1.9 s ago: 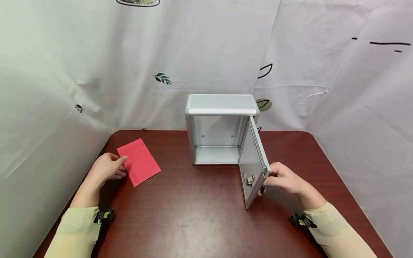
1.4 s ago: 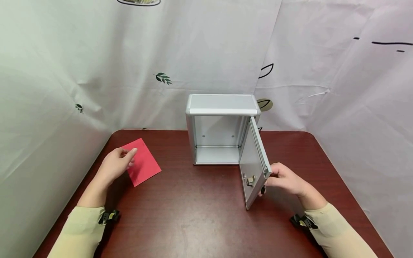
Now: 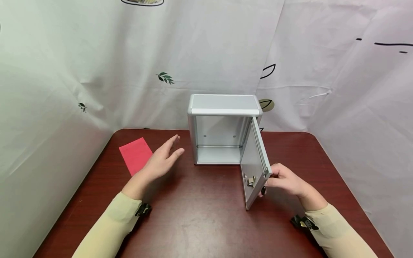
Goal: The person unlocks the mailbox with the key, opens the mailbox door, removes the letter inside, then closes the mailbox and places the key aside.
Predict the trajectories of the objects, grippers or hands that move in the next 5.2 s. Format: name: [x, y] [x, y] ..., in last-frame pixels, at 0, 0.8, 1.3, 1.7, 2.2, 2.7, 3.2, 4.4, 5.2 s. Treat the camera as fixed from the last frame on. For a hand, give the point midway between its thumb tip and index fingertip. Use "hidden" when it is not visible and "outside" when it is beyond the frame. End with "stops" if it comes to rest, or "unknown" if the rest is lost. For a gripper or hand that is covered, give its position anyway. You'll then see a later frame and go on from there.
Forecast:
silver mailbox door: [256, 163] [254, 164] [251, 163] [245, 162] [236, 157] [230, 153] [226, 150] [224, 144] [223, 142]
keys with black heads: [264, 189] [263, 189] [259, 189] [248, 188] [232, 183] [222, 178] [216, 173] [207, 161] [205, 157]
left hand: [177, 143] [189, 142] stops
right hand: [261, 188] [259, 189] [255, 189] [246, 189] [227, 183] [217, 178] [210, 171] [201, 158] [199, 154]

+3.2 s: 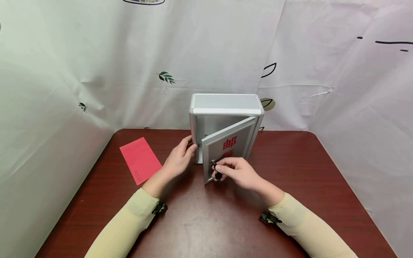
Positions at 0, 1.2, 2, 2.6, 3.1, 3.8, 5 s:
silver mailbox door: [228, 149] [225, 143] [224, 141] stops
keys with black heads: [217, 172] [208, 160] [207, 156] [207, 155] [206, 154] [206, 153] [208, 149]
right hand: [212, 171] [202, 157] [201, 153] [200, 151] stops

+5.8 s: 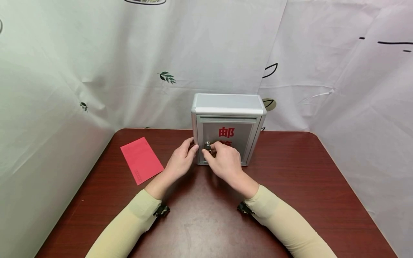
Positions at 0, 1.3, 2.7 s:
keys with black heads: [209, 150] [205, 153] [216, 184]
right hand: [204, 151] [200, 157] [212, 190]

